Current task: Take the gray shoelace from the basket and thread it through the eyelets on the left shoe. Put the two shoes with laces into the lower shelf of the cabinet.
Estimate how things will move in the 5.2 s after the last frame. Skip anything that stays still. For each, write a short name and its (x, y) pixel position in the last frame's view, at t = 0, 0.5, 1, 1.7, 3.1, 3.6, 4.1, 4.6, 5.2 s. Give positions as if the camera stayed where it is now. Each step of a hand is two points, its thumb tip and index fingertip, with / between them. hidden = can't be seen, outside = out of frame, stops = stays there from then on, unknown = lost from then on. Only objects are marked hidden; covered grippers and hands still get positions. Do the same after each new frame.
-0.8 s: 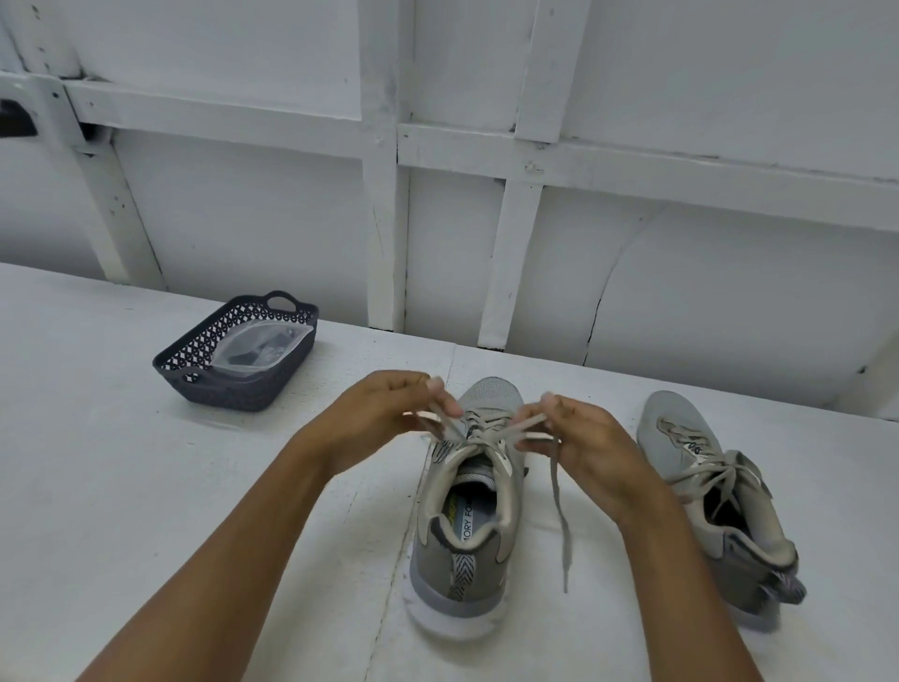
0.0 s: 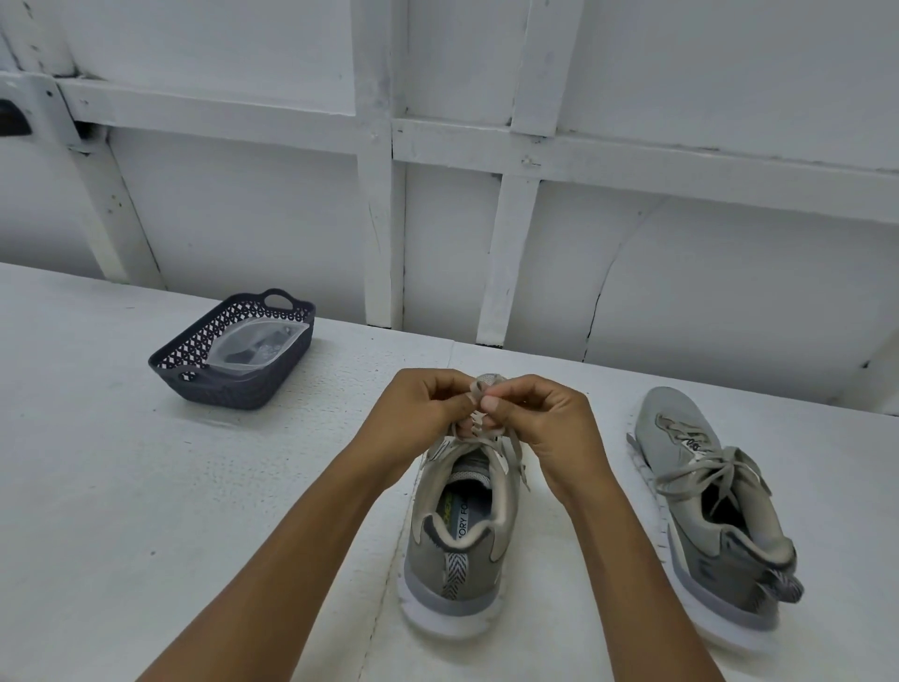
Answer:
gray sneaker: (461, 513) (461, 513) (461, 513) (461, 513) (482, 511) (509, 611) outside hidden outside
gray sneaker: (716, 509) (716, 509) (716, 509) (716, 509) (716, 544) outside hidden hidden outside
gray shoelace: (478, 426) (477, 428) (486, 427) (488, 432) (498, 479) (521, 581) hidden hidden outside
left hand: (474, 397)/(484, 399) (481, 395)/(485, 405) (483, 402)/(471, 402) (476, 416)/(461, 419) (523, 570)/(490, 538) outside unknown
right hand: (483, 406)/(487, 396) (484, 416)/(504, 406) (487, 395)/(476, 410) (505, 401)/(504, 399) (707, 599)/(716, 562) outside unknown

